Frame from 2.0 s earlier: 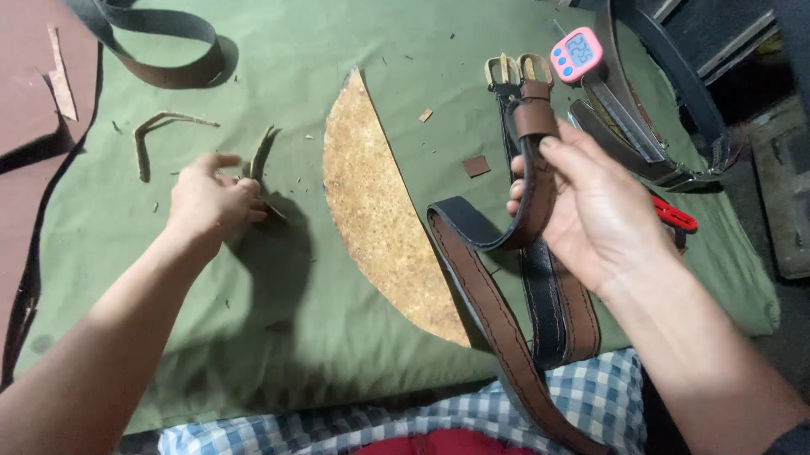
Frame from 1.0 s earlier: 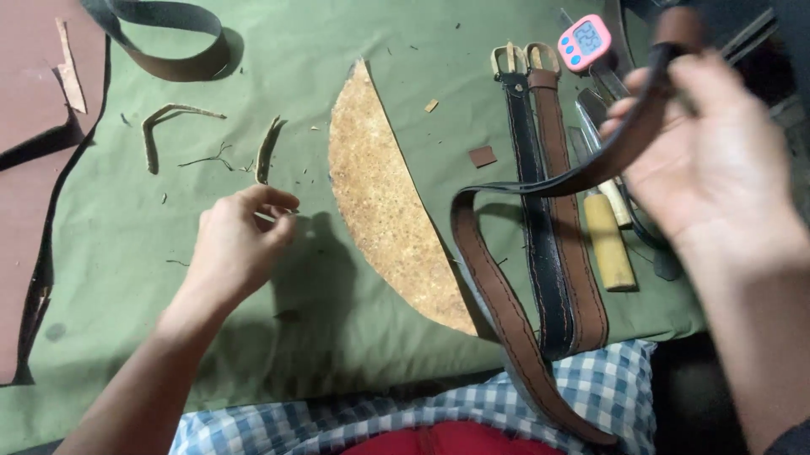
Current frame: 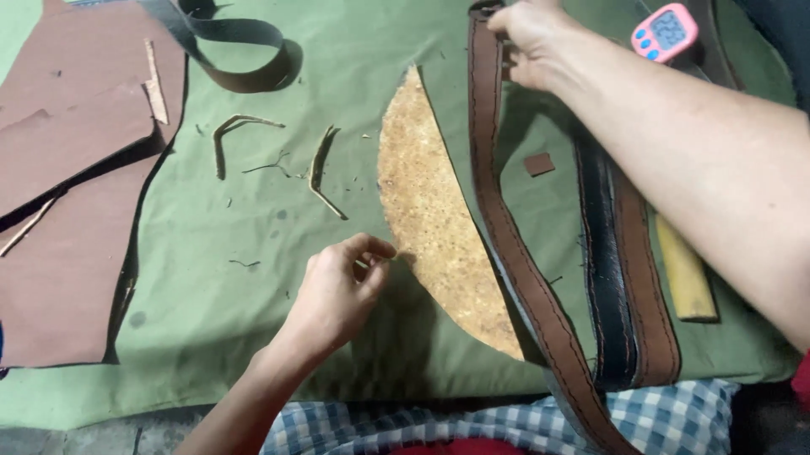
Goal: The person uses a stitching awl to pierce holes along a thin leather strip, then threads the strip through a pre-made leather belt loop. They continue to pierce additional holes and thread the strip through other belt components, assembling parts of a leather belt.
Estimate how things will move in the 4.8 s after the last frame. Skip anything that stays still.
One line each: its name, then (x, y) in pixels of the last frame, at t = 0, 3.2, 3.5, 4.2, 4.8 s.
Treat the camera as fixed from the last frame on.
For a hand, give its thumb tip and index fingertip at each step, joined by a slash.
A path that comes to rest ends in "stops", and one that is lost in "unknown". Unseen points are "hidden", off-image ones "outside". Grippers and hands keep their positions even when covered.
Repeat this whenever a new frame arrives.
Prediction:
brown stitched belt without buckle: (500, 227) (516, 229) stops
U-bent thin tan strip: (314, 174) (314, 174) (314, 174) (318, 159) (377, 235)
V-bent thin tan strip: (230, 121) (230, 121) (230, 121) (228, 143) (232, 147)
right hand: (470, 22)/(504, 2) (513, 239)/(526, 244) (507, 236)/(528, 247) (513, 243)/(525, 244) (527, 170)/(519, 191)

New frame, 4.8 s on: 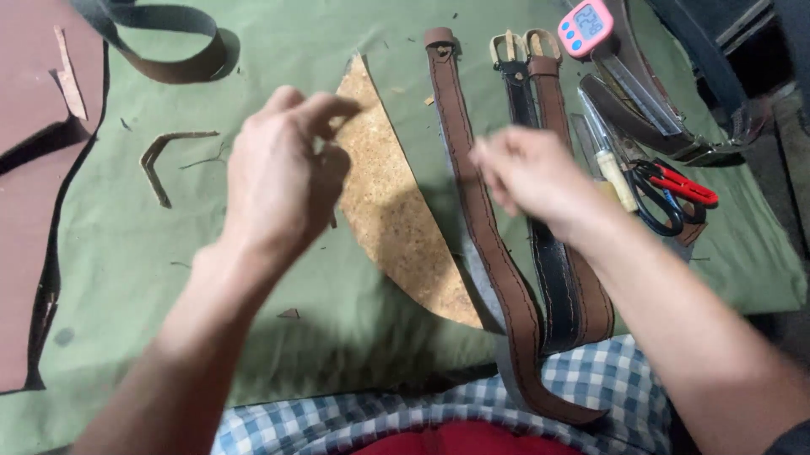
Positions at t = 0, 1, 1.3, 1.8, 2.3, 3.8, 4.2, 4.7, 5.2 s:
U-bent thin tan strip: (332, 212) (324, 168) (333, 149) (367, 151) (381, 147) (373, 159) (357, 118) (352, 117) (354, 124)
left hand: (323, 149)/(351, 109) (304, 158)/(327, 148) (323, 162)/(342, 147) (360, 158)/(359, 132) (390, 164)/(390, 144) (366, 149)/(371, 135) (324, 114)/(334, 103) (319, 119)/(331, 105) (321, 129)/(332, 114)
right hand: (476, 148)/(470, 170) (340, 202)/(322, 178) (359, 162)/(356, 174) (386, 158)/(381, 160) (391, 153)/(387, 150) (382, 152)/(369, 158) (385, 133)/(368, 124) (385, 133)/(363, 108) (385, 140)/(369, 117)

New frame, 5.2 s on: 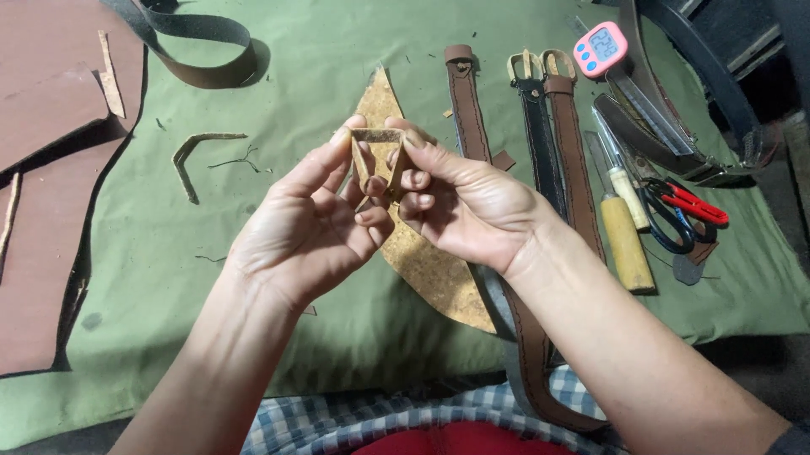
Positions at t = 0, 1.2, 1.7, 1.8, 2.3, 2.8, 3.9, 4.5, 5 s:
half-moon tan sheet: (402, 238) (402, 238) (402, 238) (402, 238) (402, 238) (418, 200) (324, 192) (341, 198) (350, 187)
U-bent thin tan strip: (377, 134) (432, 163) (447, 165) (453, 168) (456, 172) (493, 165) (481, 107) (457, 116) (427, 178)
long knife-shaped tan scrap: (110, 80) (110, 80) (109, 97) (108, 99) (108, 108) (151, 158) stops
right hand: (408, 150)/(394, 128) (453, 161)/(447, 161) (471, 163)/(464, 165) (476, 166)/(468, 167) (483, 170)/(473, 163) (517, 162)/(504, 156) (499, 110)/(493, 97) (474, 122)/(466, 109) (444, 180)/(438, 176)

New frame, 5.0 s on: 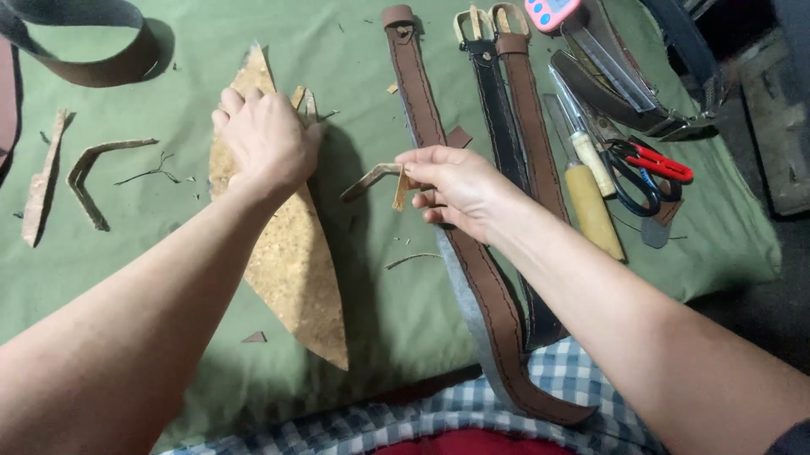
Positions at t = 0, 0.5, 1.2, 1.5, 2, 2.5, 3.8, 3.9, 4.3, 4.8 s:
U-bent thin tan strip: (385, 168) (387, 168) (387, 168) (387, 168) (399, 170) (368, 121) (373, 94) stops
short pointed tan strip: (310, 106) (231, 67) (382, 48) (402, 43) (430, 119) (386, 130) (385, 116) (385, 116) (383, 119) (380, 124)
left hand: (314, 129)/(289, 125) (238, 96)/(227, 100) (377, 75)/(370, 85) (400, 72)/(390, 87) (379, 164)/(384, 150) (357, 131)/(359, 121) (373, 90)/(368, 88) (373, 91)/(367, 88) (370, 94)/(371, 82) (365, 89)/(370, 83)
right hand: (406, 166)/(400, 160) (422, 157)/(417, 161) (402, 98)/(390, 107) (400, 72)/(400, 79) (426, 132)/(432, 142) (393, 140)/(398, 148) (390, 129)/(399, 135) (389, 130)/(399, 136) (389, 132)/(399, 137) (384, 137)/(394, 144)

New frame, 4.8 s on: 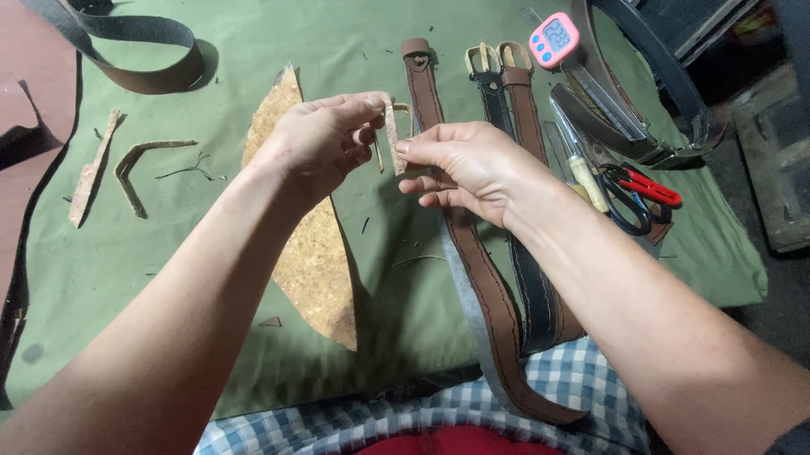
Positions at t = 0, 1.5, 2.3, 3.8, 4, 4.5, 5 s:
brown stitched belt without buckle: (466, 240) (466, 240) (466, 240) (460, 222) (459, 221) (455, 222) (443, 221)
U-bent thin tan strip: (385, 107) (388, 129) (345, 63) (319, 47) stops
short pointed tan strip: (392, 133) (384, 159) (344, 83) (330, 59) stops
left hand: (380, 105)/(384, 101) (380, 128)/(377, 126) (335, 58)/(338, 60) (379, 220)/(359, 179) stops
right hand: (395, 145)/(403, 152) (404, 149)/(410, 154) (433, 185)/(466, 162) (396, 88)/(436, 88) (402, 95)/(438, 86) (419, 79)/(432, 83) (464, 39)/(448, 45)

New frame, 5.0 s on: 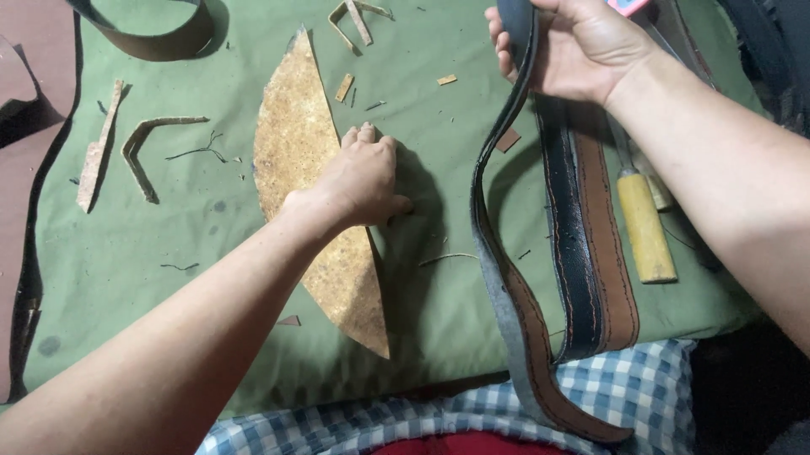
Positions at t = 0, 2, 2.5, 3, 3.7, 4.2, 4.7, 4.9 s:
brown stitched belt without buckle: (483, 221) (529, 196) (610, 170) (570, 173) (502, 218) (499, 218) (496, 214) (499, 208)
left hand: (410, 213)/(386, 163) (540, 268)/(568, 240) (583, 266)/(629, 274) (599, 349)/(633, 315) (526, 291)/(547, 292) (520, 305)/(510, 299) (482, 250)/(493, 194) (486, 258)/(488, 207)

